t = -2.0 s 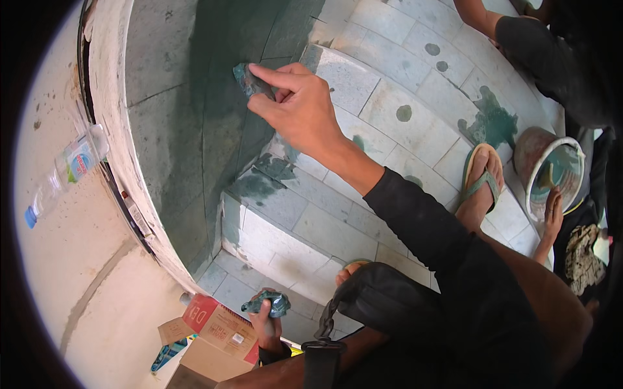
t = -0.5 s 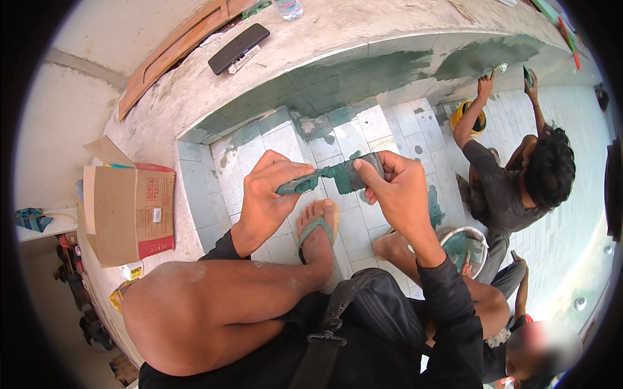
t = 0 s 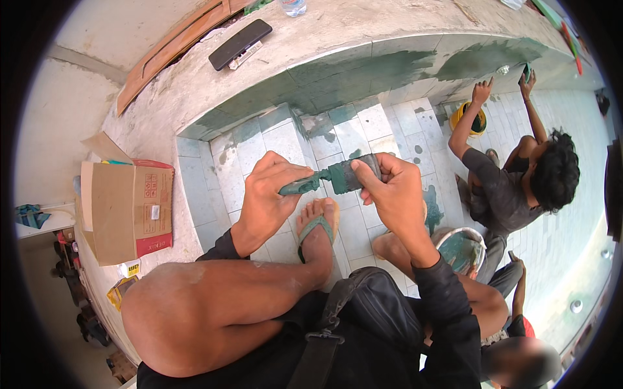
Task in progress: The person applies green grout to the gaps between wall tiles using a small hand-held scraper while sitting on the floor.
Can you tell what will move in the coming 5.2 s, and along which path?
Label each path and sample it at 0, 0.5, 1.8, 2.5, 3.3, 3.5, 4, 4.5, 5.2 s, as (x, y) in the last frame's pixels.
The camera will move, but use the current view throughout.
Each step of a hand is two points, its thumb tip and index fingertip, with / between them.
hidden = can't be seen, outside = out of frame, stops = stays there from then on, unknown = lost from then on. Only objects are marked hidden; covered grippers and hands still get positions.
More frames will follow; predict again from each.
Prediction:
small dark rectangular scraper: (351, 174) (344, 175) (354, 170) (333, 180) (411, 105) (434, 88) (435, 51) (436, 53) (430, 54)
scraper caked with green grout: (300, 186) (303, 188) (297, 190) (290, 181) (250, 170) (239, 171) (233, 179) stops
left hand: (302, 185)/(312, 170) (297, 187)/(310, 173) (300, 188)/(306, 171) (284, 182)/(293, 165) (254, 167)/(250, 166) (244, 168)/(238, 169) (238, 177)/(233, 177) (239, 182)/(234, 180) (241, 185)/(239, 181)
right hand: (355, 163)/(358, 176) (351, 163)/(350, 174) (363, 158)/(355, 161) (339, 173)/(332, 172) (418, 118)/(416, 107) (437, 97)/(434, 91) (425, 53)/(438, 52) stops

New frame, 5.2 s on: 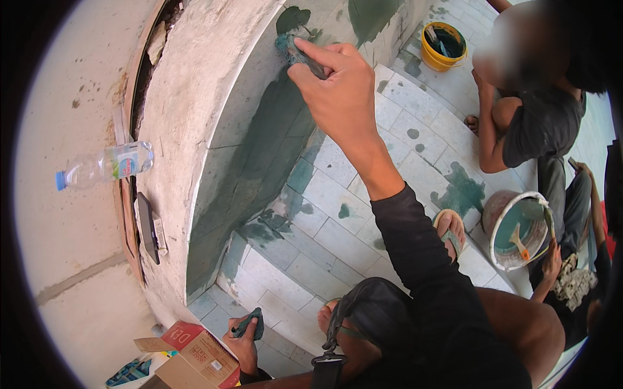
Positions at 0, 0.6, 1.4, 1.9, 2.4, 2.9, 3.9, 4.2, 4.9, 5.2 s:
small dark rectangular scraper: (300, 54) (304, 40) (317, 32) (309, 42) (301, 25) (312, 52) (234, 311) (259, 331) (286, 329) (286, 325)
scraper caked with green grout: (249, 324) (250, 324) (251, 323) (252, 324) (251, 322) (250, 323) (233, 329) (241, 346) (264, 352) (264, 351)
left hand: (255, 323)/(252, 319) (255, 322)/(252, 319) (255, 321)/(252, 319) (256, 322)/(253, 318) (254, 320)/(250, 318) (255, 320)/(252, 317) (243, 324)/(231, 317) (245, 343)/(232, 338) (261, 350)/(258, 346) (261, 349)/(258, 344)
right hand: (295, 66)/(306, 40) (293, 57)/(303, 29) (330, 54)/(315, 27) (299, 64)/(306, 37) (329, 40)/(315, 10) (307, 71)/(309, 46) (230, 310)/(233, 297) (264, 342)/(260, 322) (286, 338)/(283, 319) (285, 334)/(283, 316)

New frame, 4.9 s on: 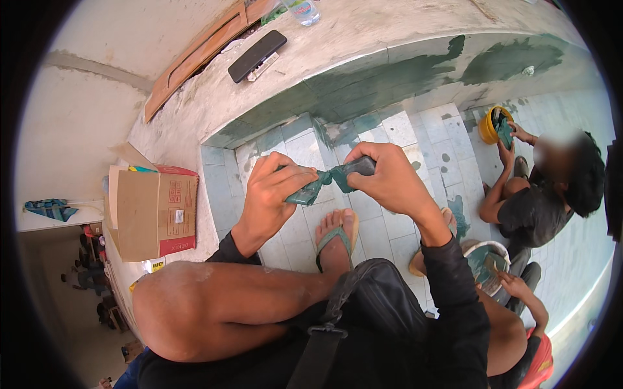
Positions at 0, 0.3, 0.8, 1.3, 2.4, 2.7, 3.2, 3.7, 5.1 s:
small dark rectangular scraper: (352, 173) (349, 173) (351, 176) (345, 183) (435, 104) (467, 85) (477, 57) (477, 58) (470, 69)
scraper caked with green grout: (306, 190) (304, 191) (306, 190) (308, 191) (269, 180) (258, 175) (264, 178) (259, 182) (256, 185)
left hand: (299, 191)/(314, 175) (297, 190)/(312, 176) (299, 189)/(311, 176) (293, 192)/(311, 180) (274, 180)/(276, 172) (262, 171)/(260, 170) (267, 172)/(271, 177) (263, 177)/(261, 178) (261, 181)/(257, 181)
right hand: (351, 177)/(352, 166) (348, 177)/(349, 167) (349, 177)/(350, 171) (343, 179)/(340, 178) (448, 104)/(436, 100) (476, 89)/(469, 81) (472, 61)/(483, 59) (483, 62)/(485, 59) (468, 74)/(468, 70)

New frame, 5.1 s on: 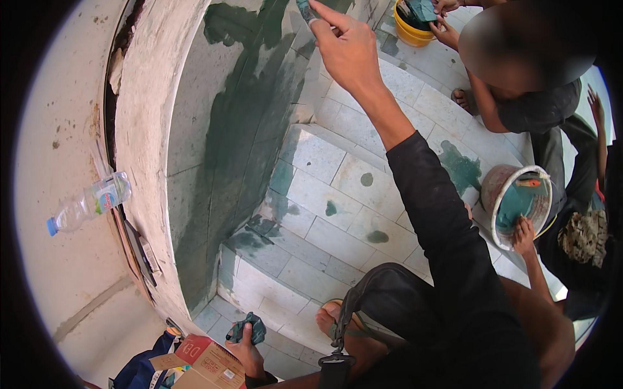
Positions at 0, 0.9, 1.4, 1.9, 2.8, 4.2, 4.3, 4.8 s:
small dark rectangular scraper: (308, 12) (267, 35) (309, 20) (280, 23) (250, 77) (265, 78) (271, 39) (235, 86)
right hand: (311, 24)/(309, 14) (262, 52)/(271, 27) (312, 27)/(310, 14) (290, 29)/(289, 23) (264, 69)/(261, 57) (266, 92)/(272, 71) (273, 62)/(281, 45) (243, 100)/(245, 75)

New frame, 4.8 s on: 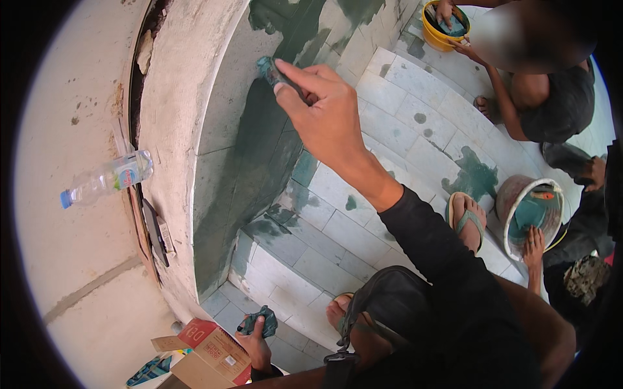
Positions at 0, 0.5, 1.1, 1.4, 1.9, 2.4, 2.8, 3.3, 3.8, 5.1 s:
small dark rectangular scraper: (273, 74) (273, 12) outside outside outside outside outside (311, 8) outside outside
scraper caked with green grout: (259, 322) (260, 321) (260, 317) (259, 314) (260, 314) (259, 311) (258, 308) stops
left hand: (260, 317)/(259, 315) (260, 317)/(260, 316) (259, 313)/(265, 311) (258, 308)/(263, 306) (261, 309)/(265, 308) (259, 306)/(263, 305) (258, 303)/(263, 302) (257, 297)/(259, 295) (257, 297)/(257, 293) (259, 300)/(258, 300)
right hand: (280, 87)/(282, 65) (271, 13)/outside (357, 2)/outside outside outside outside outside (324, 11)/(319, 5) outside outside

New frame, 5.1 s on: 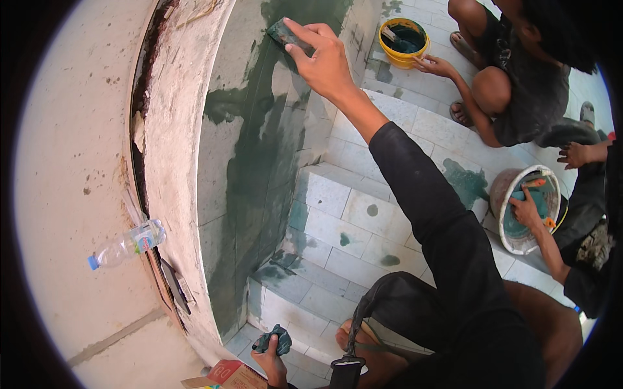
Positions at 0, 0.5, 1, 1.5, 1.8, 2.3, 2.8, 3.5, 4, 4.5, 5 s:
small dark rectangular scraper: (286, 35) (276, 74) (267, 117) (247, 330) (272, 369) (277, 372) (285, 369) (299, 358) (296, 366) (303, 168) (295, 60)
scraper caked with green grout: (273, 340) (273, 341) (275, 347) (264, 361) (267, 371) (277, 374) (279, 367) (286, 357) (285, 355) (284, 345) (276, 347)
left hand: (274, 336)/(273, 337) (273, 337)/(272, 338) (276, 342)/(274, 342) (270, 358)/(263, 353) (273, 367)/(261, 363) (277, 370)/(267, 368) (282, 366)/(277, 363) (285, 360)/(282, 355) (284, 354)/(280, 350) (288, 342)/(283, 338) (281, 348)/(277, 343)
right hand: (290, 50)/(286, 29) (297, 19)/(295, 3) (278, 123)/(269, 115) (240, 335)/(250, 324) (273, 377)/(271, 361) (278, 380)/(279, 368) (286, 377)/(286, 366) (295, 363)/(301, 354) (297, 369)/(291, 360) (321, 149)/(294, 154) (290, 76)/(301, 49)

